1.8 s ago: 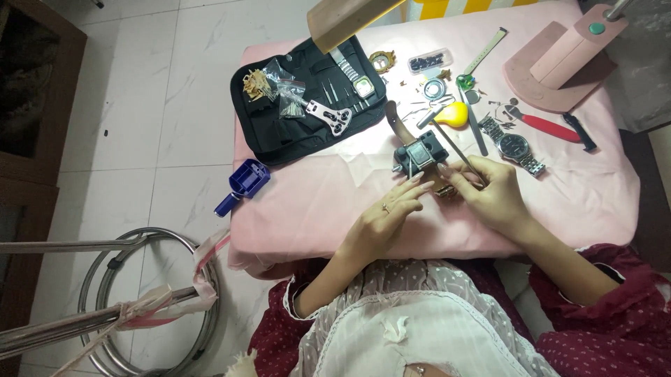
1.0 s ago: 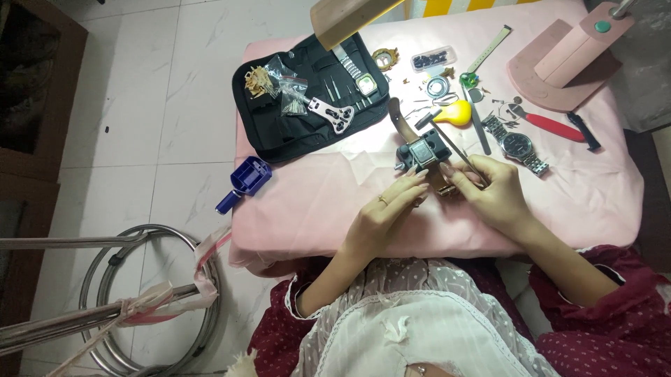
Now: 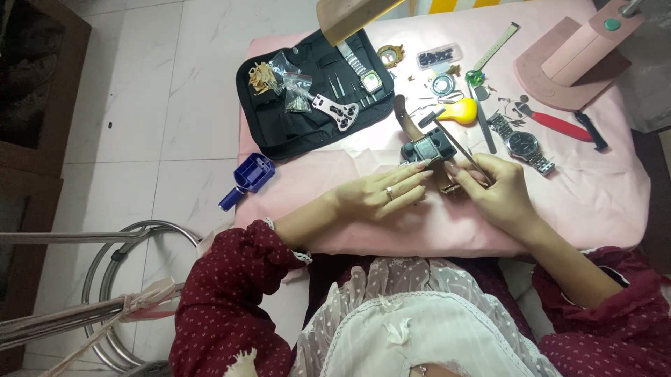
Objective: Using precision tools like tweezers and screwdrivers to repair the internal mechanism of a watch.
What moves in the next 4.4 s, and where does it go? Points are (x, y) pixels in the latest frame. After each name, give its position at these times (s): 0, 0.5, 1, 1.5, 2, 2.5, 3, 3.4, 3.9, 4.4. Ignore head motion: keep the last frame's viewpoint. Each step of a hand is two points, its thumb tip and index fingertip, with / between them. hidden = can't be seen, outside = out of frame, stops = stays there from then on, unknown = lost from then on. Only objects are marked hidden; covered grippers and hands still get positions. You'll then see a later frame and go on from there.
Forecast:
small watchmaker's hammer: (452, 140) (451, 141) (450, 142) (485, 160) (462, 196) (464, 202) (463, 233) (455, 224) (457, 248) (447, 226)
left hand: (419, 198)/(422, 189) (420, 200)/(425, 191) (425, 185)/(431, 177) (421, 173)/(433, 167) (421, 169)/(433, 168) (419, 164)/(433, 164) (427, 180)/(434, 172) (432, 186)/(434, 176) (427, 184)/(434, 174) (423, 180)/(430, 173)
right hand: (453, 169)/(457, 174) (452, 171)/(458, 176) (452, 168)/(459, 176) (499, 181)/(486, 190) (488, 213)/(488, 206) (490, 221)/(489, 212) (491, 242)/(490, 234) (487, 240)/(484, 233) (489, 257)/(487, 247) (476, 239)/(479, 235)

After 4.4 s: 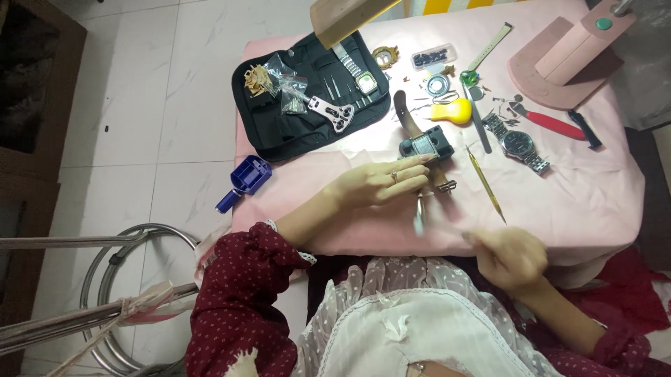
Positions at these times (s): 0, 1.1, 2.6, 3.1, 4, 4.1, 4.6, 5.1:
small watchmaker's hammer: (441, 225) (450, 231) (441, 213) (477, 126) (420, 100) stops
thin metal pin punch: (419, 193) (417, 193) (420, 188) (398, 145) (403, 157) (404, 159) (406, 165) (400, 168)
left hand: (417, 180)/(423, 173) (418, 186)/(425, 181) (415, 180)/(429, 172) (401, 145)/(409, 136) (385, 154)/(400, 147) (385, 153)/(398, 147) (388, 159)/(404, 151) (395, 165)/(410, 156)
right hand: (469, 238)/(473, 234) (475, 239)/(477, 234) (468, 226)/(476, 234) (458, 168)/(489, 175) (423, 142)/(449, 137) (423, 143)/(450, 136) (420, 141)/(446, 136) (427, 142)/(449, 133)

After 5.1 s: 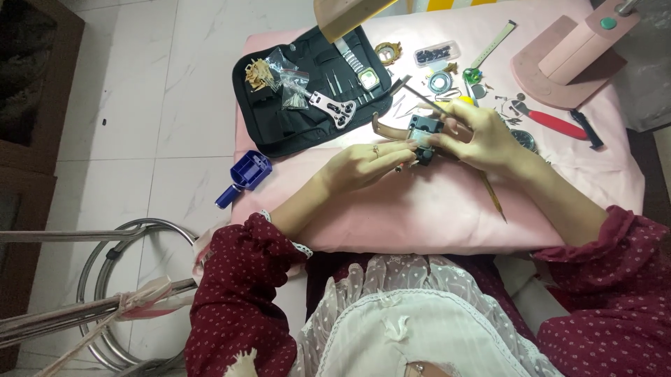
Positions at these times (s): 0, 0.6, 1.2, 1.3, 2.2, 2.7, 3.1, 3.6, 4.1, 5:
small watchmaker's hammer: (421, 97) (429, 176) (438, 205) (428, 177) (415, 194) (413, 224) (413, 226) (420, 230) (420, 231) (459, 179)
brown-strap watch in black holder: (423, 138) (422, 139) (422, 139) (422, 139) (422, 140) (406, 146) (404, 150) (405, 159) stops
thin metal pin punch: (404, 165) (404, 165) (403, 165) (405, 164) (420, 162) (422, 165) (420, 167) (425, 168) (428, 168) (432, 165)
left hand: (399, 162)/(414, 153) (397, 159)/(412, 152) (401, 160)/(412, 153) (399, 158)/(412, 152) (413, 165)/(422, 121) (382, 175)/(401, 136) (406, 168)/(424, 124) (421, 167)/(432, 155) (420, 165)/(428, 162) (422, 164)/(428, 156)
right hand: (430, 139)/(453, 130) (469, 180)/(462, 174) (476, 199)/(468, 193) (469, 178)/(463, 173) (437, 164)/(434, 164) (434, 178)/(428, 177) (431, 182)/(424, 180) (432, 182)/(427, 179) (432, 181)/(427, 182) (459, 191)/(467, 157)

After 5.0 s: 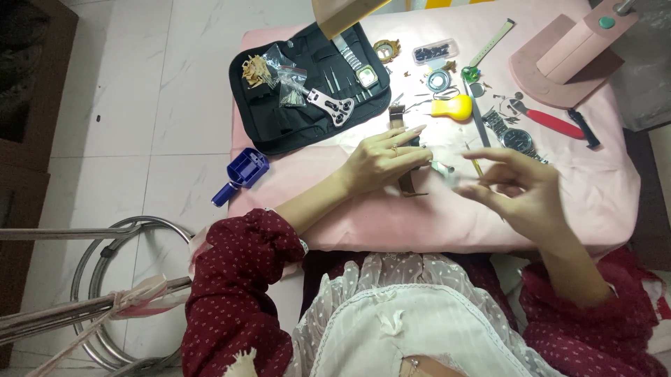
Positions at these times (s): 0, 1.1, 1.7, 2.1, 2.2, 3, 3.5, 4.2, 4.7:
small watchmaker's hammer: (459, 178) (470, 179) (499, 213) (502, 215) (476, 188) (471, 192) (438, 181) (444, 175) (443, 173)
left hand: (422, 162)/(428, 155) (418, 159)/(427, 153) (415, 156)/(427, 155) (415, 158)/(427, 157) (416, 159)/(427, 157) (414, 160)/(426, 157) (415, 164)/(427, 158) (415, 182)/(414, 110) (415, 184)/(419, 114)
right hand: (459, 190)/(467, 156) (488, 190)/(489, 184) (514, 220)/(509, 205) (515, 223)/(513, 210) (492, 203)/(492, 194) (482, 203)/(484, 197) (435, 178)/(445, 163) (443, 176)/(445, 170) (446, 174)/(450, 172)

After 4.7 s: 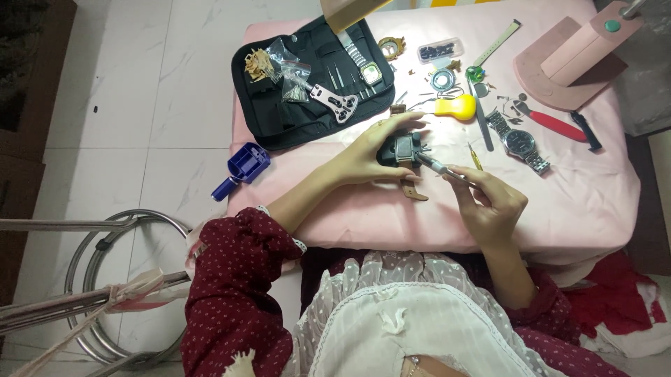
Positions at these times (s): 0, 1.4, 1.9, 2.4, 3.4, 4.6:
small watchmaker's hammer: (447, 173) (424, 200) (407, 219) (418, 208) (462, 149) (465, 200)
thin metal pin punch: (424, 160) (424, 175) (421, 186) (427, 180) (441, 172) (438, 172)
left hand: (419, 182)/(425, 113) (415, 181)/(430, 129) (420, 181)/(428, 134) (426, 176)/(431, 127) (423, 169)/(430, 167) (420, 168)/(429, 165)
right hand: (450, 174)/(454, 172) (434, 184)/(436, 184) (419, 199)/(426, 198) (433, 187)/(436, 185) (459, 179)/(467, 164) (473, 206)/(475, 211)

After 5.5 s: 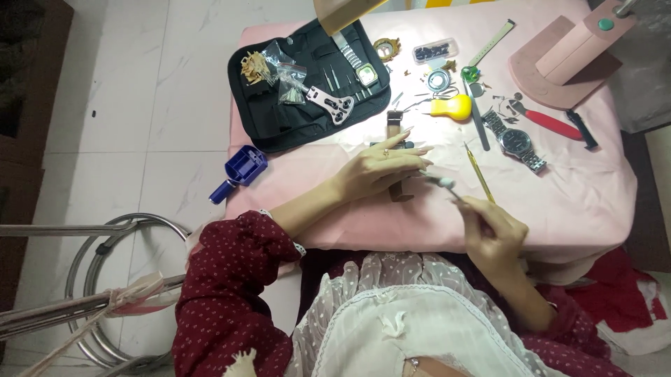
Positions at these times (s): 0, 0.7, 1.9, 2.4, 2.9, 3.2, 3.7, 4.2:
small watchmaker's hammer: (451, 190) (426, 203) (457, 165) (445, 155) (455, 120) (451, 122) (446, 136) (447, 138)
thin metal pin punch: (427, 175) (419, 175) (424, 167) (423, 164) (424, 153) stops
left hand: (415, 171)/(425, 168) (421, 175)/(426, 136) (414, 181)/(414, 118) stops
right hand: (460, 202)/(457, 208) (425, 186)/(427, 186) (446, 170)/(442, 172) (442, 166)/(439, 166) (444, 132)/(436, 141) (443, 132)/(439, 140) (445, 139)/(443, 150) (443, 141)/(446, 158)

